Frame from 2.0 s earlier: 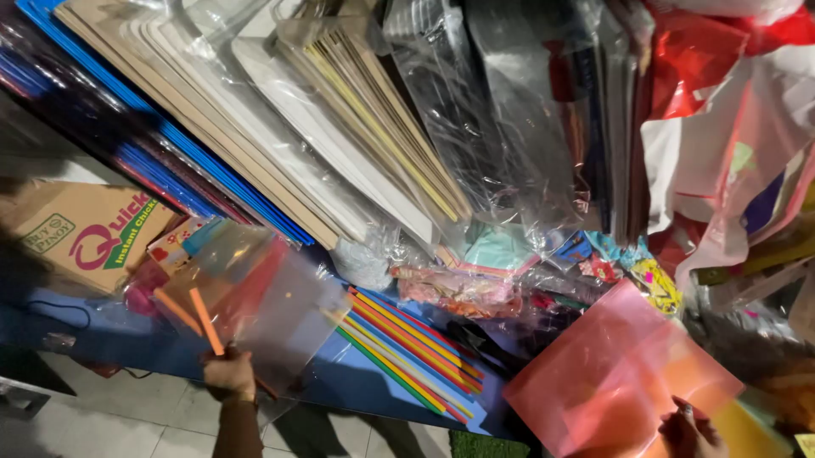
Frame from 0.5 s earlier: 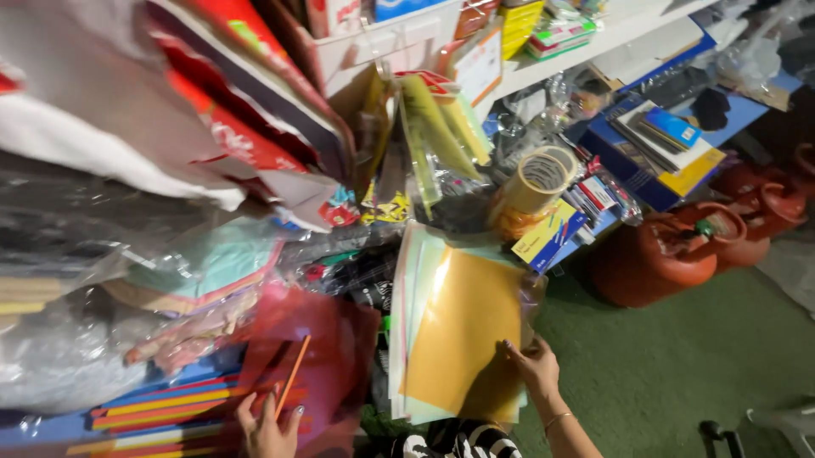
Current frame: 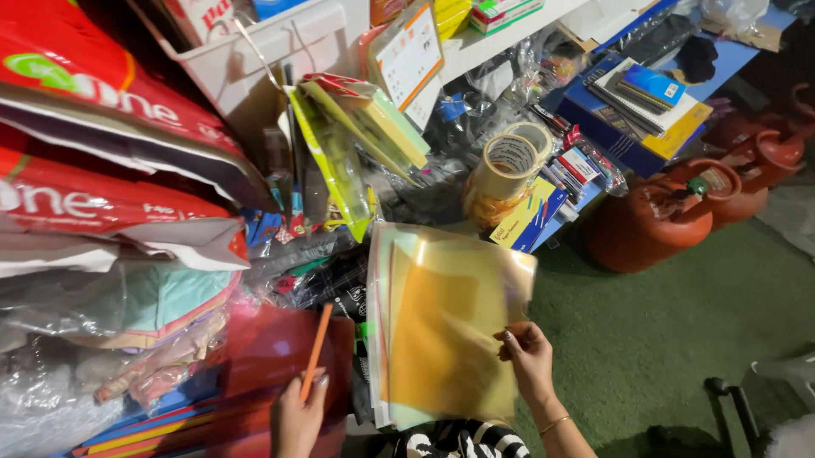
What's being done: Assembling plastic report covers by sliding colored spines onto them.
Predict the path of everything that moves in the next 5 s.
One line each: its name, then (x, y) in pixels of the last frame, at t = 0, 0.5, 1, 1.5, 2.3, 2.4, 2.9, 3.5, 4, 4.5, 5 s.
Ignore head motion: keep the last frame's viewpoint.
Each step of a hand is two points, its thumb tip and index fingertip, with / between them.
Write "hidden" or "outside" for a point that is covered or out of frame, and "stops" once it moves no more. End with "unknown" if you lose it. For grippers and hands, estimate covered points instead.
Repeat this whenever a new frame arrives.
orange plastic spine: (309, 375) (375, 306) (382, 328) (366, 328) (387, 278) (389, 278) (401, 269) (395, 282) (399, 284) (399, 268) (410, 281)
translucent orange report cover: (456, 328) (433, 331) (436, 352) (483, 369) (559, 396) (561, 397) (566, 401) (554, 403) (552, 403) (545, 396) (514, 360)
left hand: (323, 378)/(318, 371) (393, 318)/(397, 309) (397, 350)/(402, 343) (345, 263)/(364, 262) (359, 237)/(374, 239) (360, 236)/(375, 237) (372, 229)/(388, 233) (362, 232)/(378, 234) (365, 233)/(380, 235) (379, 236)/(395, 241) (394, 239)/(406, 236)
right hand: (508, 334)/(508, 333) (490, 325)/(522, 290) (420, 274)/(402, 242) (482, 297)/(479, 299) (491, 358)/(488, 362) (491, 360)/(487, 362) (488, 366)/(483, 369) (481, 372)/(479, 379) (473, 371)/(478, 376) (469, 375)/(472, 379) (443, 343)/(448, 346)

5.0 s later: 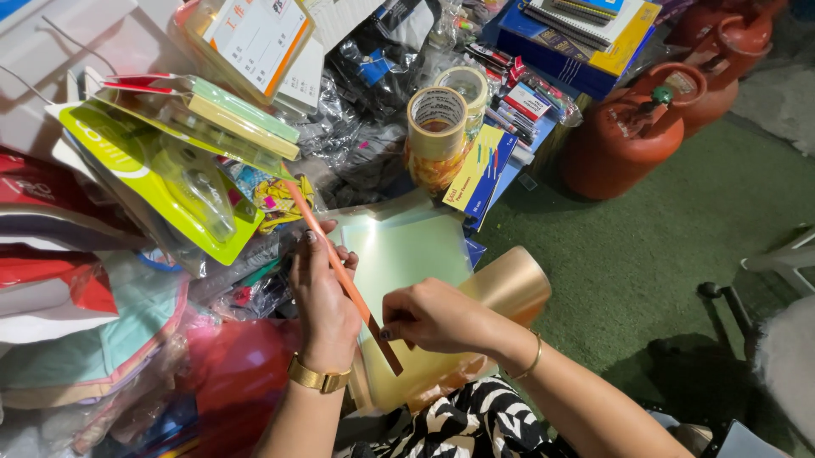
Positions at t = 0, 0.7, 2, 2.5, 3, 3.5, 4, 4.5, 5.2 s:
orange plastic spine: (341, 274) (355, 245) (374, 247) (369, 275) (365, 282) (366, 271) (358, 260) (351, 259) (346, 271)
translucent orange report cover: (456, 333) (433, 292) (452, 231) (421, 266) (411, 275) (389, 264) (390, 255) (378, 259) (374, 268)
left hand: (312, 234)/(325, 227) (347, 241)/(362, 236) (373, 255)/(380, 225) (368, 252)/(383, 271) (361, 249)/(383, 254) (355, 247)/(376, 237) (345, 238)/(366, 227) (338, 240)/(356, 230) (327, 241)/(344, 229)
right hand: (387, 331)/(394, 332) (360, 231)/(366, 232) (376, 108)/(363, 101) (374, 120)/(374, 118) (373, 126)/(375, 76) (428, 388)/(417, 389) (417, 381)/(409, 384) (414, 377)/(405, 382) (418, 377)/(414, 384)

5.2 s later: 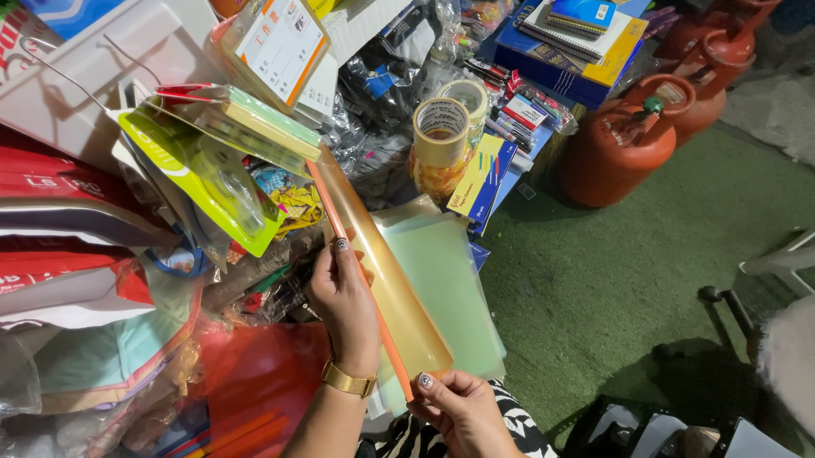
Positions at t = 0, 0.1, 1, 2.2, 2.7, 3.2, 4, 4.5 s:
orange plastic spine: (358, 272) (358, 272) (375, 294) (420, 333) (413, 333) (404, 341) (331, 374) outside
translucent orange report cover: (385, 270) (385, 269) (395, 301) (449, 332) (443, 326) (444, 333) (379, 338) outside
left hand: (340, 241)/(356, 231) (342, 243)/(358, 232) (370, 268)/(386, 269) (411, 341)/(424, 300) (407, 332)/(421, 289) (412, 322)/(419, 275) (355, 391)/(342, 347) outside
right hand: (428, 377)/(424, 384) (426, 379)/(424, 389) (457, 377)/(472, 383) (486, 246)/(483, 247) (478, 228)/(476, 231) (464, 203)/(461, 202) (367, 229)/(359, 217) (379, 261)/(372, 252)

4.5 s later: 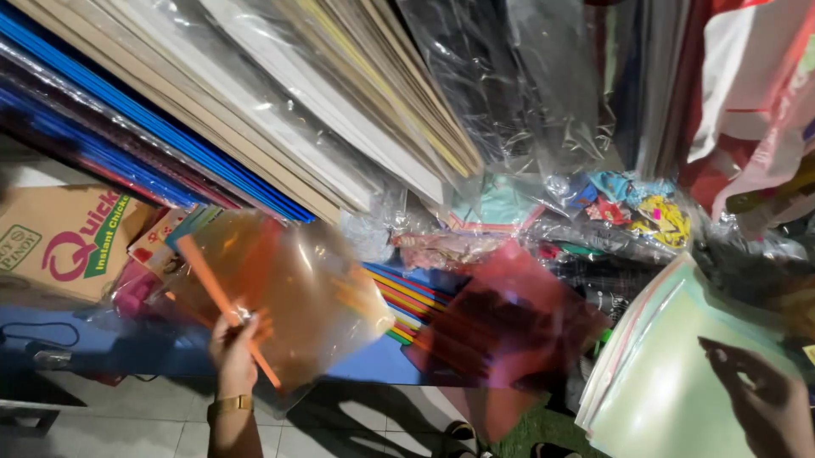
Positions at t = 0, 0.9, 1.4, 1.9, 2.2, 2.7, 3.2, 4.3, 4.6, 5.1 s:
translucent orange report cover: (293, 299) (263, 280) stops
translucent pink report cover: (507, 333) (507, 333) (553, 334) (682, 428) (678, 431) (664, 433) (665, 433) (654, 431) (651, 429) (645, 423)
red plastic spine: hidden (429, 294) (429, 294) (429, 294) (429, 294) (429, 294) (429, 294) (418, 301) (416, 307) (431, 301)
bunch of multicolored plastic spines: (414, 312) (414, 312) (414, 312) (416, 318) (416, 322) (414, 323) (415, 326) (412, 329) (414, 328) (419, 327)
left hand: (255, 316)/(243, 299) (361, 316)/(347, 305) (424, 333)/(427, 310) (432, 339)/(436, 319) (435, 342)/(438, 327) (430, 332)/(434, 324) (444, 340)/(451, 316) (445, 329)/(447, 320) (443, 341)/(450, 321) (455, 325)/(459, 312)
right hand: (715, 357)/(709, 343) (533, 438)/(526, 433) (577, 396)/(575, 370) outside outside outside outside outside outside outside

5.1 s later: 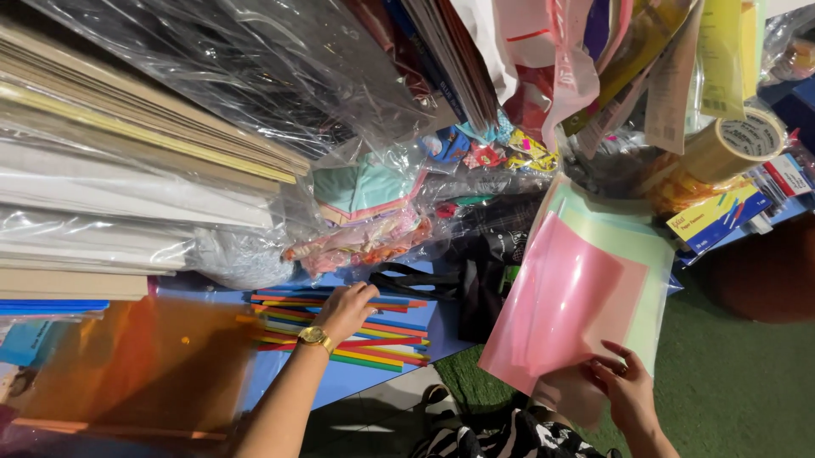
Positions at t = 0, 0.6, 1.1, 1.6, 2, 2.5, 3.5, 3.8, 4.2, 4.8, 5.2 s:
translucent pink report cover: (564, 316) (559, 312) (556, 311) (550, 327) (540, 327) (545, 329) (572, 334) (561, 331) (581, 344) (627, 366) (625, 374)
red plastic spine: (341, 299) (335, 307) (330, 309) (431, 272) (481, 303) (490, 304) (500, 272) (501, 276) (447, 249) (444, 243) (513, 244)
bunch of multicolored plastic spines: (337, 331) (334, 333) (334, 334) (349, 316) stops
left hand: (375, 310)/(374, 296) (381, 310)/(374, 298) (379, 314)/(375, 313) (446, 250)/(445, 239) (507, 250)/(500, 245) (515, 249)/(508, 247) (516, 278)/(507, 259) (513, 284)/(510, 265) (428, 178)/(438, 178) (414, 184)/(420, 185) (506, 220)/(524, 215)
right hand: (597, 363)/(602, 342) (593, 358)/(598, 338) (592, 361)/(597, 341) (584, 370)/(591, 350) (580, 371)/(584, 350) (586, 373)/(590, 353) (592, 310)/(623, 270) (539, 251)/(537, 235) (567, 279)/(559, 274) (591, 311)/(588, 299) (600, 317)/(598, 300)

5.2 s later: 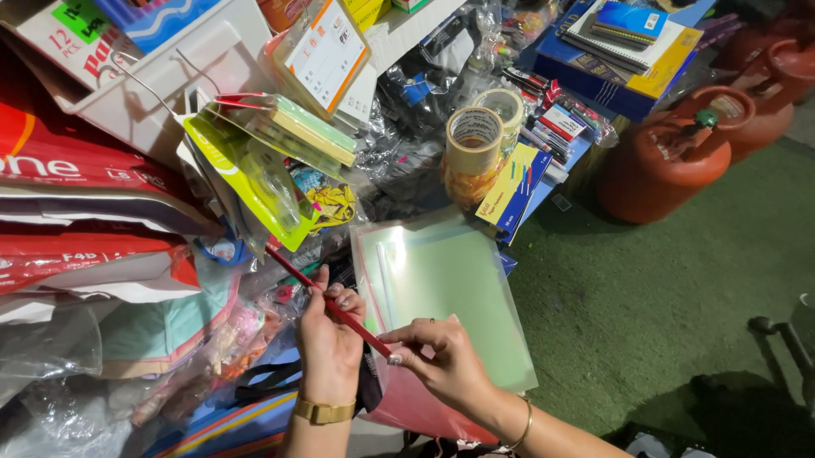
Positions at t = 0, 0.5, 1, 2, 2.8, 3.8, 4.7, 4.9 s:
translucent pink report cover: (427, 401) (434, 387) (442, 394) (438, 379) (432, 338) (423, 280) (431, 279) (433, 278)
red plastic spine: (329, 302) (331, 300) (331, 300) (353, 304) (366, 286) (375, 289) (383, 294) (385, 294)
left hand: (312, 282)/(326, 270) (299, 275)/(313, 258) (307, 280)/(316, 260) (343, 281)/(354, 273) (374, 319)/(374, 300) (385, 328)/(383, 302) (393, 330)/(392, 306) (393, 330)/(392, 306)
right hand: (388, 356)/(383, 339) (411, 352)/(426, 335) (414, 352)/(427, 332) (383, 345)/(378, 324) (376, 269)/(378, 255) (369, 204)/(357, 185) (374, 198)/(365, 190) (376, 197)/(366, 190)

